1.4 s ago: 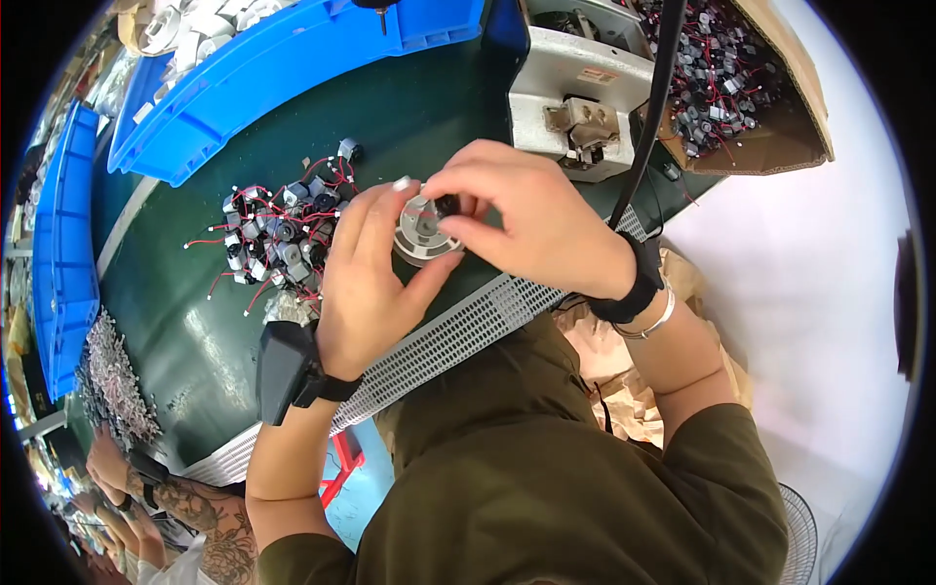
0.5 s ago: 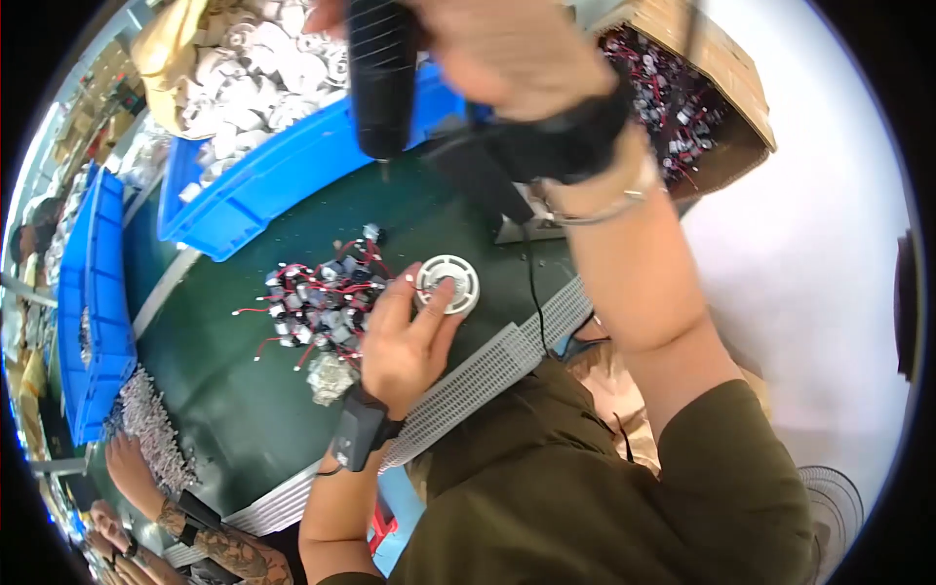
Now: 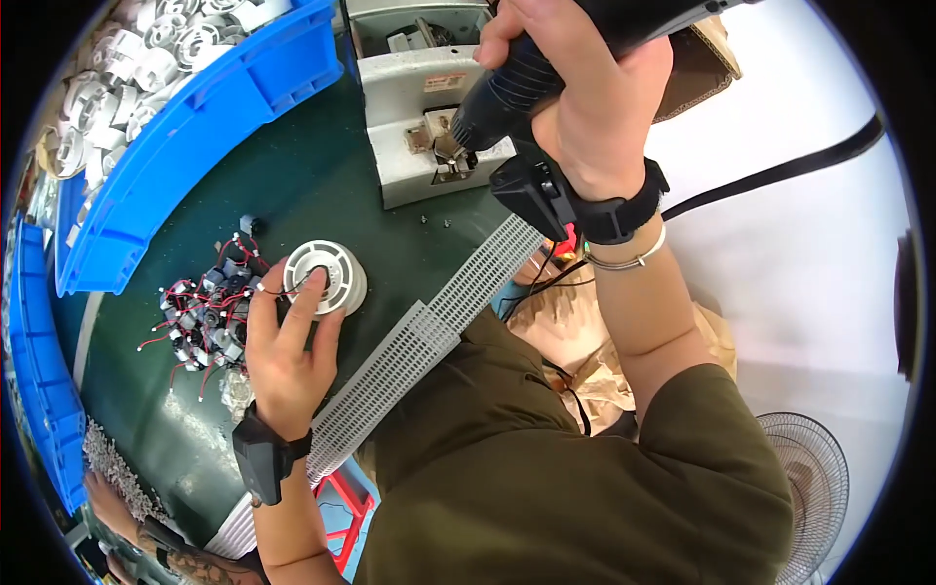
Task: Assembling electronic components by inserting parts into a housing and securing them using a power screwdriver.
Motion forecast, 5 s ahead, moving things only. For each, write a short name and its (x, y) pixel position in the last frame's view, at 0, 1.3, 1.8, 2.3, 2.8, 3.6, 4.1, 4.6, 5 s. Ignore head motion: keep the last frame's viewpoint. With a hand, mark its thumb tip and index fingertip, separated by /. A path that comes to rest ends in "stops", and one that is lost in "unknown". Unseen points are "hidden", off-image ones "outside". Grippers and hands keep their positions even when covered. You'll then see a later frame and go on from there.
black power screwdriver: (563, 51) (403, 108) (412, 101) (432, 99) (418, 41) outside stops
round white plastic housing: hidden hidden hidden hidden hidden hidden (66, 184) (324, 275) (327, 278)
small motor with red wires: hidden hidden hidden hidden hidden hidden hidden (339, 197) (330, 271)
left hand: (327, 309)/(318, 272) (344, 308)/(326, 273) (349, 305)/(329, 271) (349, 307)/(333, 273) (346, 302)/(318, 279) (101, 183)/(92, 177) (67, 184)/(59, 187) (349, 309)/(304, 256) (353, 299)/(304, 251)
right hand: outside (205, 71)/outside (170, 109)/(228, 18) (203, 157)/(219, 58) (176, 131)/(205, 14) (294, 233)/(270, 227) (250, 207)/(230, 195) (347, 218)/(323, 172) (338, 286)/(322, 260)

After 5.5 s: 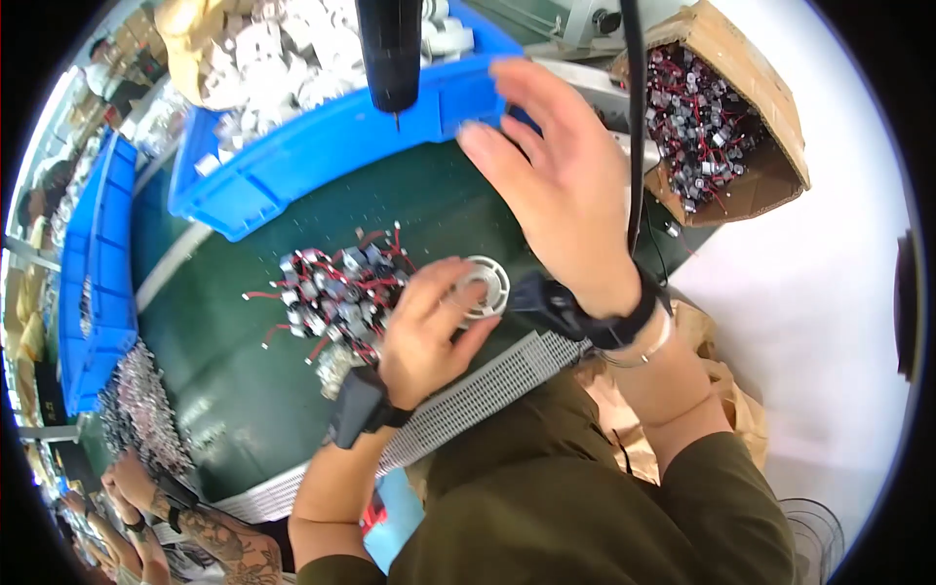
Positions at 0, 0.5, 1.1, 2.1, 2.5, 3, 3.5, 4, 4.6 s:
black power screwdriver: (390, 51) (680, 118) (692, 167) (559, 200) (551, 199) (566, 186) (587, 131) (527, 80) (456, 114)
round white plastic housing: (480, 287) (481, 287) (472, 291) (478, 289) (477, 288) (480, 287) (453, 294) (185, 341) (185, 341)
small motor with red wires: (477, 288) (476, 286) (470, 290) (475, 287) (474, 286) (476, 286) (451, 289) (282, 317) (180, 337)
left hand: (486, 321)/(476, 283) (474, 317)/(474, 291) (457, 323)/(464, 292) (482, 316)/(478, 289) (482, 315)/(478, 289) (486, 320)/(481, 292) (470, 313)/(461, 291) (236, 250)/(228, 248) (395, 233)/(370, 207)
right hand: (465, 140)/(480, 79) outside (659, 130)/(674, 95) (497, 130)/(511, 70) (496, 127)/(512, 69) (483, 172)/(499, 102) (597, 53)/(572, 55) (471, 62)/(495, 51) (404, 256)/(397, 210)

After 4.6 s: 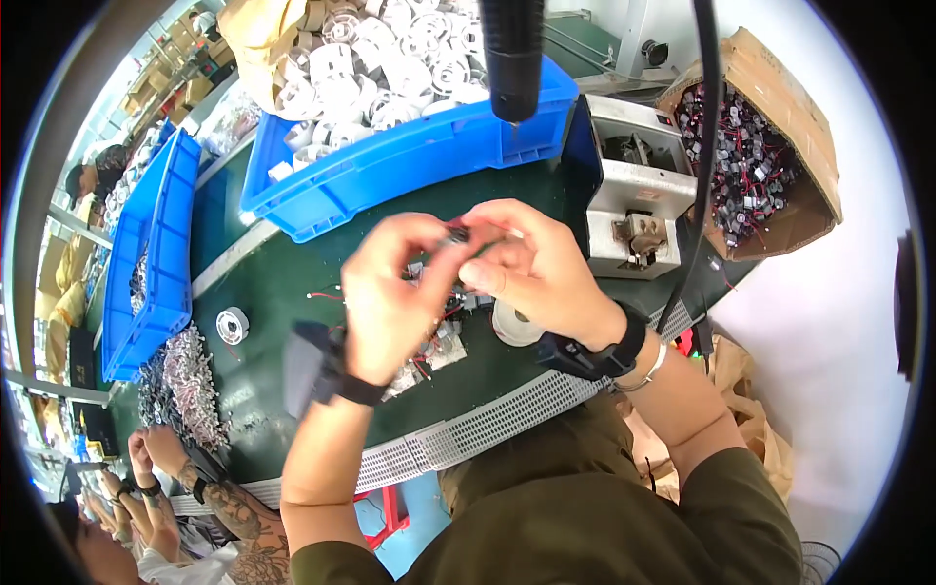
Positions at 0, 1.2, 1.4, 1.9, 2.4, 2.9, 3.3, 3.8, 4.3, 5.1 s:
black power screwdriver: (512, 56) (512, 56) (512, 56) (512, 56) (664, 171) (719, 192) (718, 193) (630, 211) (596, 218) (594, 219)
small motor with red wires: (458, 234) (549, 291) (530, 305) (524, 307) (519, 304) (505, 310) (504, 311) (519, 306) (526, 306) (527, 306)
left hand: (458, 250)/(437, 224) (528, 331)/(505, 294) (534, 332)/(512, 299) (532, 342)/(528, 298) (522, 334)/(523, 300) (511, 340)/(513, 304) (511, 340)/(514, 304) (523, 336)/(519, 308) (531, 337)/(525, 308) (531, 336)/(526, 307)
right hand: (466, 271)/(462, 229) (558, 300)/(552, 269) (537, 318)/(525, 293) (485, 136)/(513, 87) (694, 84)/(685, 71) (701, 157)/(712, 120) (696, 163)/(700, 130) (651, 112)/(587, 96) (539, 173)/(550, 128) (552, 164)/(559, 120)

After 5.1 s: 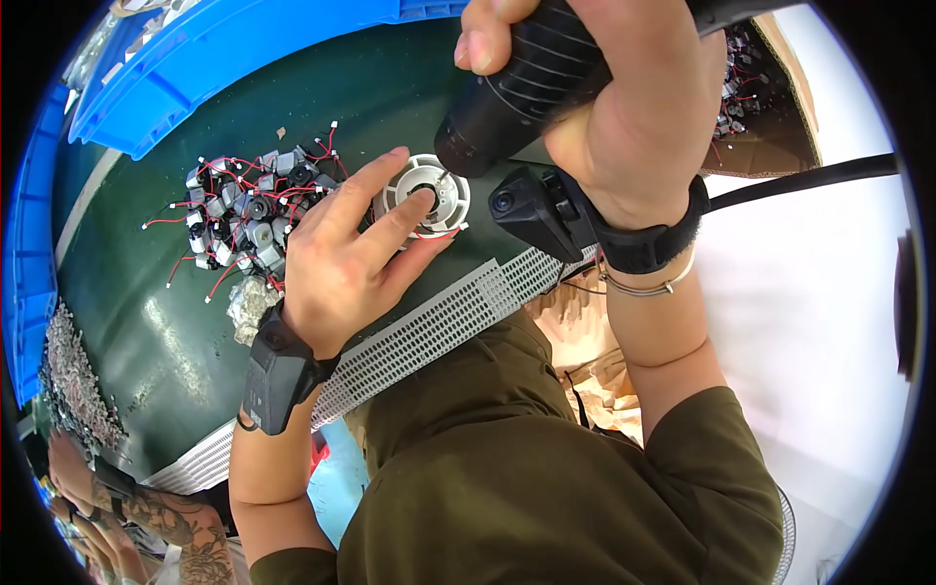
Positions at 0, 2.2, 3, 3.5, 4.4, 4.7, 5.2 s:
black power screwdriver: (548, 66) outside outside outside outside outside (685, 66)
round white plastic housing: (427, 196) hidden (106, 258) stops
small motor with red wires: (424, 196) hidden (106, 258) stops
round white plastic housing: hidden hidden (405, 193) (416, 206) (419, 203) (425, 204) (409, 198)
small motor with red wires: hidden (338, 93) (491, 91) (423, 189) (422, 203) (423, 204) (406, 197)
left hand: (432, 239)/(423, 197) (205, 19)/(218, 32) (398, 234)/(374, 188) (429, 243)/(404, 155) (443, 251)/(392, 171) (423, 254)/(427, 213) (398, 239)/(409, 196)
right hand: outside (334, 120)/(324, 84) (491, 125)/(494, 71) (442, 199)/(423, 169) (445, 210)/(430, 159) unknown

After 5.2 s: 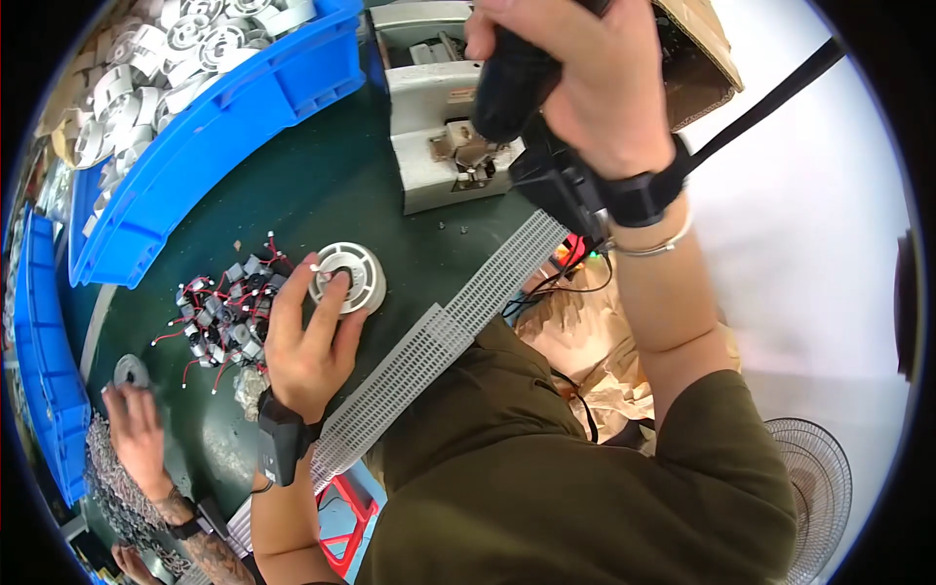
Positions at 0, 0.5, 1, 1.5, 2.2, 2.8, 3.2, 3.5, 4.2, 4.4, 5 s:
black power screwdriver: (526, 61) (595, 64) (597, 78) (429, 107) (412, 112) (388, 57) outside outside (205, 83) stops
round white plastic housing: (345, 276) (341, 286) (350, 277) (365, 267) (370, 269) (357, 267) (129, 372) hidden hidden hidden (121, 412)
small motor with red wires: (342, 276) (339, 283) (346, 277) (349, 274) (350, 277) (340, 278) (131, 369) hidden hidden hidden hidden
left hand: (350, 311)/(340, 277) (349, 314)/(339, 281) (354, 308)/(342, 277) (367, 306)/(351, 276) (369, 306)/(353, 276) (363, 303)/(342, 275) (133, 369)/(120, 369) (101, 176)/(86, 180) (148, 99)/(132, 101) (147, 97)/(132, 91) (80, 226)/(68, 200)
right hand: outside (500, 60)/outside (515, 103)/(506, 114) (270, 145)/(318, 15) (277, 192)/(283, 69) (257, 97)/(274, 75) (295, 58)/outside (313, 66)/outside (276, 128)/(303, 66) (290, 287)/(276, 264) (217, 284)/(201, 284)

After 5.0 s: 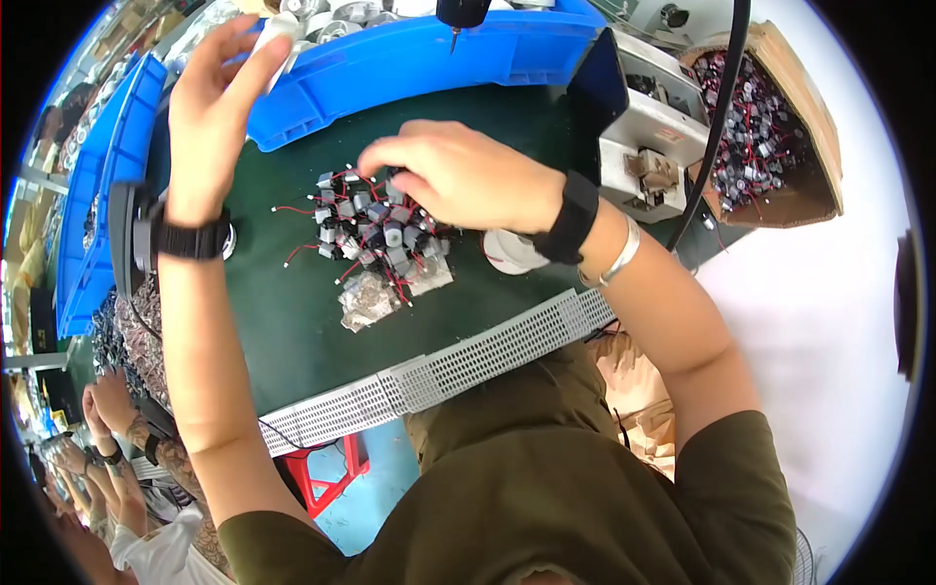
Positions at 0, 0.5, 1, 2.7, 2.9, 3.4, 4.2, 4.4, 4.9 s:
round white plastic housing: (275, 44) (413, 220) (485, 240) (532, 233) (532, 233) (532, 233) (520, 232) stops
small motor with red wires: hidden (470, 114) (518, 130) (525, 172) (511, 168) (530, 176) (567, 192) (557, 204) (525, 227)
left hand: (270, 49)/(253, 26) (417, 238)/(375, 169) (505, 266)/(474, 198) (454, 179)/(444, 189) (458, 175)/(450, 177) (455, 187)/(452, 192) (521, 265)/(511, 181) (521, 273)/(508, 188) (525, 244)/(505, 198)
right hand: (392, 181)/(372, 173) (470, 121)/(454, 95) (513, 148)/(500, 124) (529, 181)/(514, 168) (517, 176)/(502, 165) (522, 196)/(504, 188) (574, 212)/(570, 171) (562, 225)/(559, 186) (523, 237)/(533, 219)

